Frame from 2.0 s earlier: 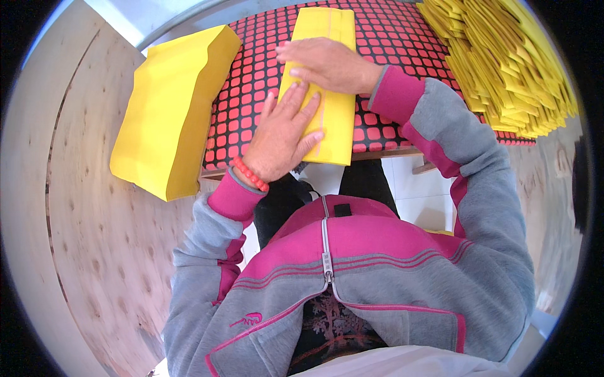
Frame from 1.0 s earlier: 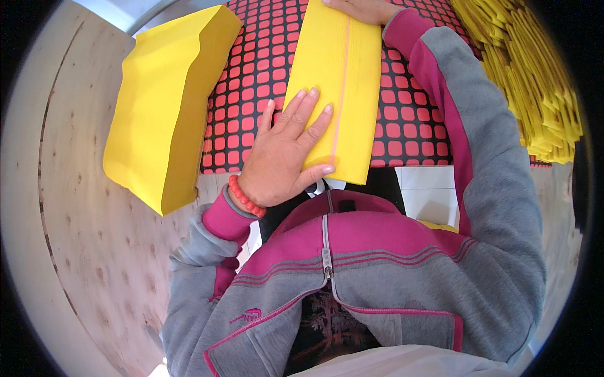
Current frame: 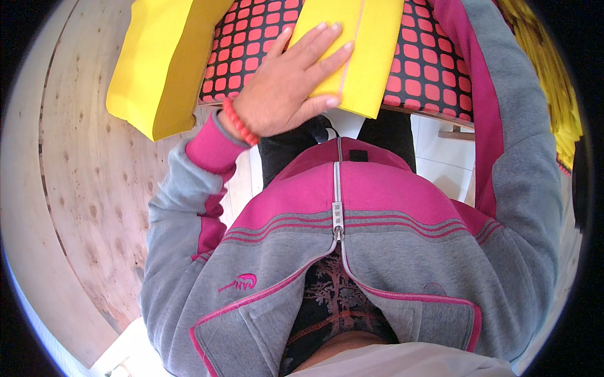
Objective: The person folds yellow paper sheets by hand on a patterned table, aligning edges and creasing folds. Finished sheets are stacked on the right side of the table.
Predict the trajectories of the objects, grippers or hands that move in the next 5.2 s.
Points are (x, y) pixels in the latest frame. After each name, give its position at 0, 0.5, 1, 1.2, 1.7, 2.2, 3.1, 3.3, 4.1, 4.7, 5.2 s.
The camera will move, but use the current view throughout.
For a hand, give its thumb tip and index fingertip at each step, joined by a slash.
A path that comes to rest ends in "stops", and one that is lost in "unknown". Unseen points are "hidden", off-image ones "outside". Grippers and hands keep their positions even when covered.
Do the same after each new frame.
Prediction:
folded yellow paper with pink stripe: (353, 21) (346, 15) (346, 15) (343, 8) (364, 10) (415, 27) (422, 47) (433, 50) hidden hidden hidden
left hand: (337, 99)/(352, 47) (300, 150)/(300, 122) (302, 102)/(291, 59) (311, 96)/(312, 57) (342, 99)/(348, 81) (410, 137)/(421, 128) (392, 164)/(396, 158) (383, 154)/(385, 149) (338, 128)/(334, 130) stops
right hand: outside outside outside (429, 47)/(420, 22) (368, 151)/(359, 131) (428, 115)/(417, 95) (456, 133)/(458, 109) (466, 134)/(472, 114) unknown

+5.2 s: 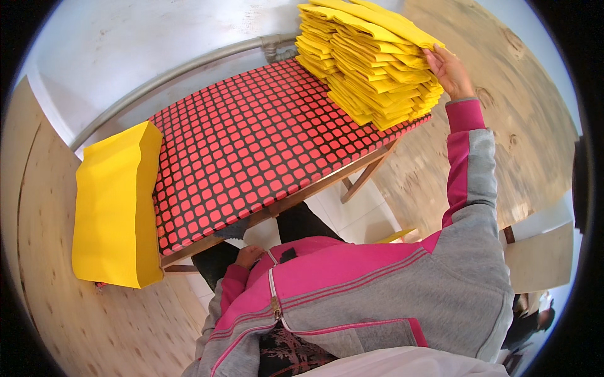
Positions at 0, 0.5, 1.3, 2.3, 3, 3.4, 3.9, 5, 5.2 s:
folded yellow paper with pink stripe: (382, 20) (409, 39) hidden hidden hidden hidden hidden hidden hidden
bunch of flat yellow paper sheets: (110, 203) (110, 203) (110, 203) (110, 203) (122, 227) (122, 230) stops
left hand: (263, 249)/(263, 252) (260, 254)/(259, 253) (264, 246)/(265, 251) (175, 299)/(175, 293) (123, 277)/(121, 265) (127, 284)/(125, 273) (132, 277)/(130, 274) (132, 278)/(129, 273) (128, 277)/(124, 272)
right hand: (434, 42)/(426, 41) (444, 71)/(432, 70) (249, 230)/(240, 225) (255, 264)/(251, 257) (149, 273)/(134, 276) (138, 268)/(133, 266) (139, 268)/(134, 261) stops

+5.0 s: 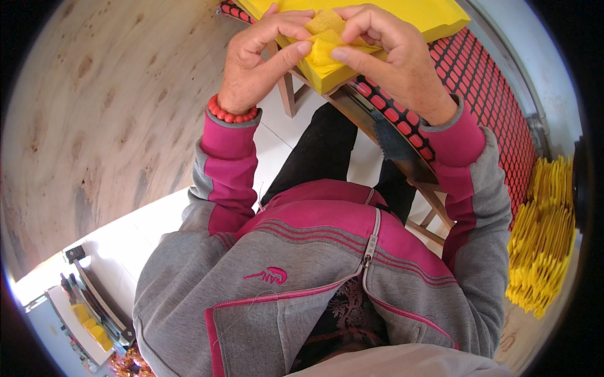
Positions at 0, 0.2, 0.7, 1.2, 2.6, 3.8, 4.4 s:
left hand: (296, 48)/(303, 41) (296, 41)/(300, 33) (292, 37)/(293, 29) (294, 44)/(302, 38) (293, 38)/(297, 30) (297, 37)/(316, 37) (296, 33)/(318, 33)
right hand: (340, 57)/(351, 44) (341, 58)/(349, 42) (340, 57)/(347, 49) (339, 57)/(349, 47) (345, 40)/(344, 32) (396, 154)/(399, 150) (374, 71)/(377, 59)

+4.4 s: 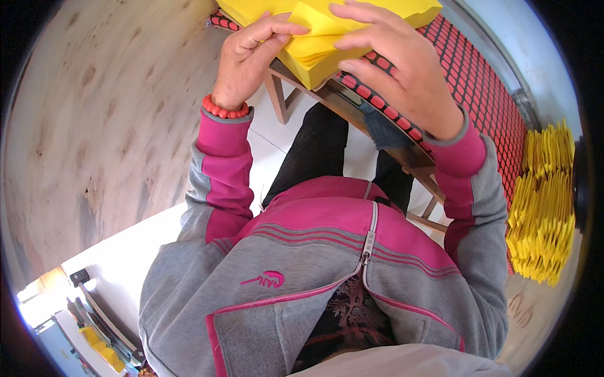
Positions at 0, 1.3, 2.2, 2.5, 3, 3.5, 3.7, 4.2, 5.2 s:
bunch of flat yellow paper sheets: (323, 9) (313, 12) (313, 16) (315, 12) (317, 7) (316, 7) (313, 10) (297, 45) (323, 9)
left hand: (282, 36)/(302, 34) (279, 39)/(283, 32) (275, 37)/(282, 33) (276, 37)/(284, 34) (282, 38)/(289, 33) (287, 41)/(292, 33) (290, 45)/(291, 33) (279, 22)/(277, 21) (287, 38)/(302, 37)
right hand: (354, 60)/(356, 49) (326, 51)/(337, 35) (321, 45)/(331, 40) (325, 44)/(331, 42) (329, 44)/(331, 44) (329, 40)/(329, 40) (328, 34)/(333, 33) (346, 168)/(350, 156) (385, 144)/(386, 136)

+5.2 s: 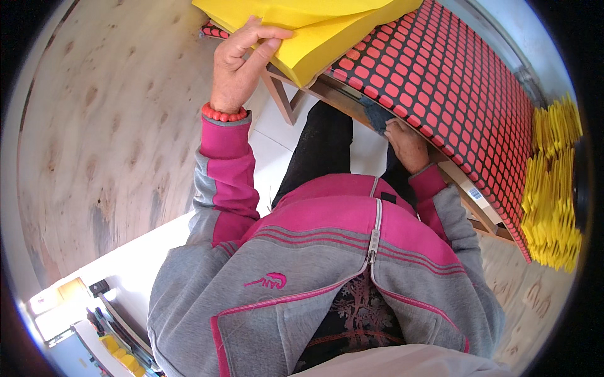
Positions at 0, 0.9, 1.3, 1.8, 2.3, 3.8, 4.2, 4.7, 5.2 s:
bunch of flat yellow paper sheets: (302, 7) (297, 8) (298, 10) (298, 8) (292, 19) (291, 20) stops
left hand: (273, 40)/(286, 37) (262, 45)/(281, 40) (262, 50)/(276, 39) (271, 51)/(272, 45) (264, 39)/(262, 32) (268, 44)/(267, 39) (263, 47)/(264, 36) (270, 46)/(270, 38) (271, 45)/(269, 39)
right hand: (389, 135)/(390, 127) (305, 61)/(296, 51) (303, 51)/(299, 43) (304, 49)/(304, 39) (301, 52)/(305, 42) (306, 51)/(308, 42) (304, 46)/(311, 38) (306, 54)/(312, 36) (303, 47)/(311, 40)

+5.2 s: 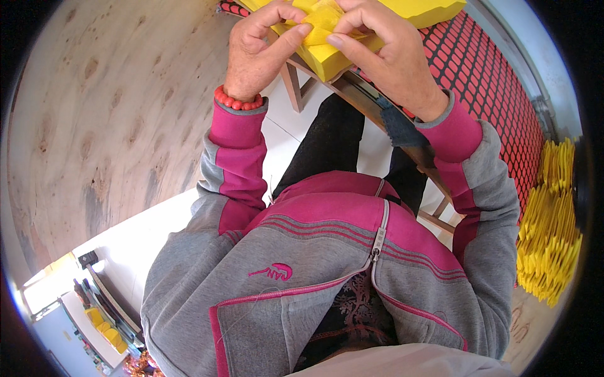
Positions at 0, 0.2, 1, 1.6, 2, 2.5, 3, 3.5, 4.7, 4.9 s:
bunch of flat yellow paper sheets: (324, 11) (325, 12) (325, 10) (344, 22) (315, 33) outside outside outside outside outside
left hand: (298, 31)/(297, 24) (300, 31)/(296, 27) (295, 32)/(294, 25) (307, 26)/(302, 23) (292, 4)/outside (296, 17)/(308, 14) (298, 16)/(314, 13) (293, 18)/(312, 14) (298, 30)/(304, 20) (300, 26)/(302, 19)
right hand: (337, 40)/(346, 34) (336, 41)/(347, 35) (340, 37)/(348, 33) (370, 13)/(374, 8) (381, 158)/(384, 147) (403, 142)/(403, 133) (376, 174)/(379, 165) (335, 54)/(333, 39) (337, 37)/(345, 27) (341, 38)/(348, 21)

